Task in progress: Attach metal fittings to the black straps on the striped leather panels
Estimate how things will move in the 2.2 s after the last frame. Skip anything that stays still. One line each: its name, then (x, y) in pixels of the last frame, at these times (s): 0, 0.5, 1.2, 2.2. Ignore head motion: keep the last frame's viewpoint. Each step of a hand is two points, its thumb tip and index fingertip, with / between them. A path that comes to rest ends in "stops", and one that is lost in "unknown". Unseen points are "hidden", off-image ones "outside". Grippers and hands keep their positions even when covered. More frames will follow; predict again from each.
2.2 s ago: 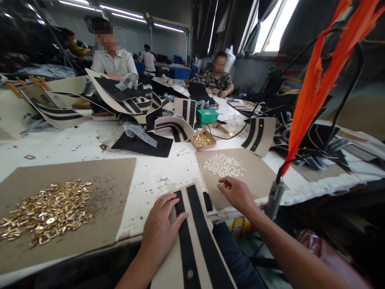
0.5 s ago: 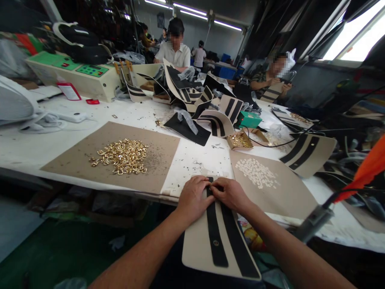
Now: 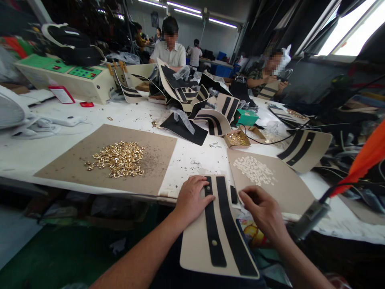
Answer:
beige leather panel with black straps: (218, 227) (209, 219) (216, 243) (217, 253)
gray electric screwdriver with orange strap: (309, 220) (311, 214) (236, 157) hidden
right hand: (242, 194)/(243, 196) (296, 215)/(302, 220) (215, 159)/(216, 163) unknown

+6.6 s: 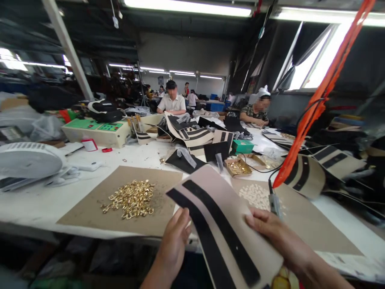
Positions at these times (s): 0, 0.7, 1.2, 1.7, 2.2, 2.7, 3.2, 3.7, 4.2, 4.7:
beige leather panel with black straps: (224, 227) outside outside outside outside outside outside outside outside outside
gold metal fitting: hidden hidden (152, 214) (172, 208) (219, 219) (219, 220) (219, 220) (220, 220) (222, 223) (222, 223)
left hand: (187, 210)/(191, 204) (182, 276)/(186, 262) outside outside outside outside outside outside/(203, 288) (222, 271)/(218, 262) (225, 250)/(223, 245)
right hand: (245, 217)/(235, 218) (215, 282)/(209, 274) (152, 218)/(152, 215) (176, 208)/(177, 209) (221, 221)/(221, 222) (222, 226)/(220, 227) (221, 225)/(219, 226) (223, 224)/(219, 223) (236, 253)/(229, 251) (232, 249)/(230, 247)

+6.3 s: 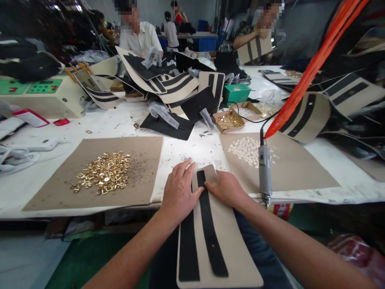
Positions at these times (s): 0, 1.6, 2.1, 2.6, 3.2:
beige leather panel with black straps: (214, 229) (213, 200) (206, 195) (211, 228) (213, 233)
gray electric screwdriver with orange strap: (265, 171) (265, 171) (263, 175) stops
left hand: (200, 187)/(196, 166) (208, 208)/(201, 189) (213, 208)/(203, 189) (205, 199)/(201, 185) (205, 197)/(200, 183)

